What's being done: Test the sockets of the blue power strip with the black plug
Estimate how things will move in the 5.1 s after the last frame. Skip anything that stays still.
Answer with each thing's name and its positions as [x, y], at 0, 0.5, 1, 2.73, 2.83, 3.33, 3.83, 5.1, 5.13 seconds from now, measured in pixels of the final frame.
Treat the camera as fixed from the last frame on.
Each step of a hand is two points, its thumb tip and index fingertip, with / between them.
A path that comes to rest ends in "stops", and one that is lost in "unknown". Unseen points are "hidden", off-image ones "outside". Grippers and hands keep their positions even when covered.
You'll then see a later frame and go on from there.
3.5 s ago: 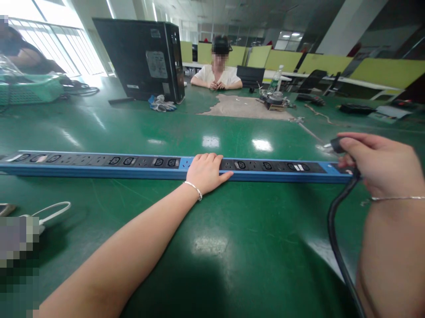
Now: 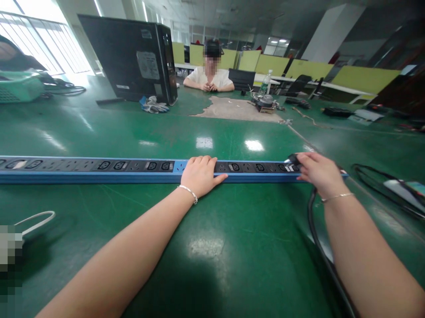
black plug with cable: hidden [278, 164] [278, 166] [262, 164] [250, 164] [227, 164] [222, 166] stops
left hand: [228, 175]/[217, 160] [227, 175]/[217, 160] [228, 175]/[217, 160] [228, 175]/[216, 161] [227, 175]/[216, 161] [227, 176]/[216, 163] [223, 174]/[217, 161] [218, 172]/[217, 163] [218, 172]/[217, 163]

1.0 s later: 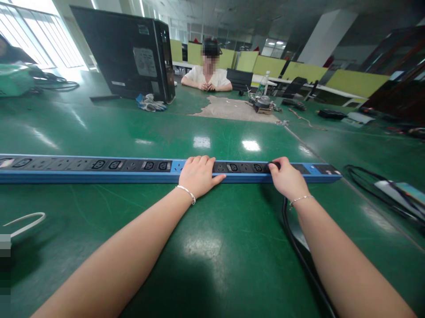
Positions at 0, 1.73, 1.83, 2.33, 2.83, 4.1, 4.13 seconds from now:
black plug with cable: [275, 166] [260, 164] [248, 164] [225, 164] [220, 166] stops
left hand: [226, 175]/[215, 160] [226, 175]/[214, 161] [226, 175]/[214, 161] [225, 176]/[214, 163] [221, 175]/[215, 161] [216, 172]/[215, 163] [216, 172]/[215, 163]
right hand: [272, 164]/[274, 163] [257, 164]/[258, 161] [244, 165]/[246, 163] [226, 158]/[227, 160] [222, 161]/[224, 161] [219, 162]/[220, 162] [219, 162]/[220, 163]

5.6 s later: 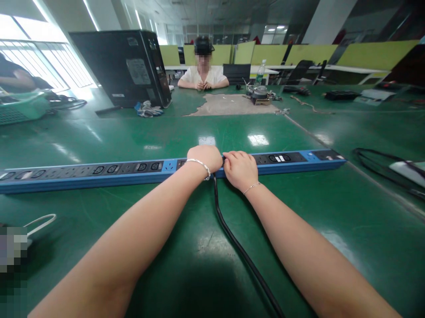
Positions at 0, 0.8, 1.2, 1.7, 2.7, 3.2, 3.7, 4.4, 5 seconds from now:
black plug with cable: [212, 163] [210, 163] [213, 146] [163, 156] [166, 161] [166, 162] [167, 162] [168, 165] [113, 139]
left hand: [217, 158]/[212, 158] [215, 157]/[211, 160] [215, 141]/[212, 143] [168, 153]/[166, 155] [174, 162]/[170, 161] [174, 163]/[168, 162] [173, 162]/[169, 161] [173, 161]/[168, 163] [115, 135]/[103, 137]
right hand: [226, 160]/[222, 156] [216, 165]/[212, 157] stops

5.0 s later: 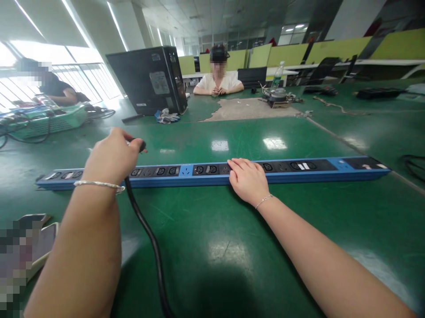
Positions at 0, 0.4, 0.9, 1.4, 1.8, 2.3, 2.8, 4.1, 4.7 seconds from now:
black plug with cable: [138, 146] [140, 166] [142, 166] [142, 167] [143, 168] [141, 170] [142, 170] [141, 169] [176, 167]
left hand: [141, 142]/[131, 143] [146, 163]/[139, 167] [147, 164]/[141, 166] [148, 164]/[141, 168] [151, 166]/[143, 167] [150, 167]/[143, 167] [149, 167]/[142, 167] [149, 166]/[142, 169] [178, 164]/[176, 168]

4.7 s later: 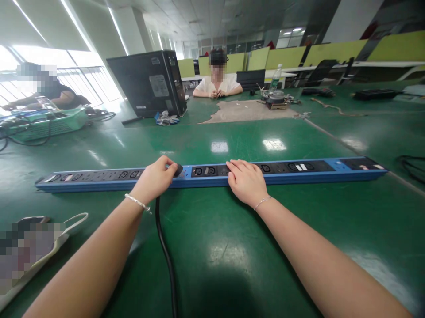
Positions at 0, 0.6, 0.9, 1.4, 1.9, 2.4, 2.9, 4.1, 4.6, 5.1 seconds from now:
black plug with cable: [175, 169] [179, 168] [180, 168] [180, 170] stops
left hand: [176, 166]/[175, 170] [179, 164]/[176, 168] [180, 164]/[177, 167] [182, 163]/[179, 166] [186, 164]/[182, 165] [182, 164]/[179, 166] [187, 167]/[184, 168] [178, 170]/[184, 167] [175, 169]/[179, 168] [175, 169]/[179, 170]
right hand: [231, 173]/[226, 164] [231, 173]/[226, 164] [231, 173]/[226, 164] [230, 173]/[226, 164] [231, 173]/[227, 164] [231, 173]/[227, 164] [231, 173]/[227, 164] [223, 175]/[220, 163] [181, 176]/[177, 166] [181, 175]/[177, 166]

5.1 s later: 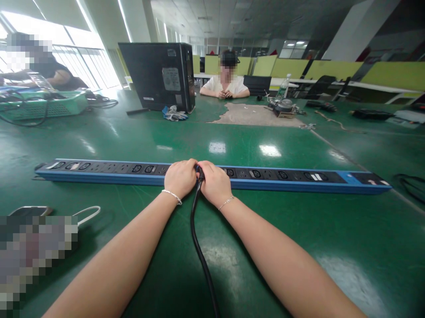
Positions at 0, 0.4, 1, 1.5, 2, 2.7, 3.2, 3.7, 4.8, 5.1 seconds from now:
black plug with cable: [199, 171] [205, 167] [251, 167] [249, 167] [247, 170] [243, 174] [243, 173] [244, 173] [280, 169] [278, 170]
left hand: [193, 168]/[195, 168] [195, 167]/[197, 167] [193, 167]/[197, 166] [194, 167]/[198, 167] [194, 167]/[198, 166] [241, 183]/[234, 165] [239, 181]/[234, 165] [240, 182]/[235, 165] [244, 185]/[234, 165] [244, 185]/[235, 165]
right hand: [201, 174]/[196, 164] [201, 167]/[200, 159] [246, 165]/[243, 163] [245, 168]/[242, 162] [241, 170]/[239, 163] [242, 175]/[239, 166] [242, 175]/[239, 165] [242, 175]/[238, 165] [277, 167]/[274, 162] [275, 168]/[272, 163]

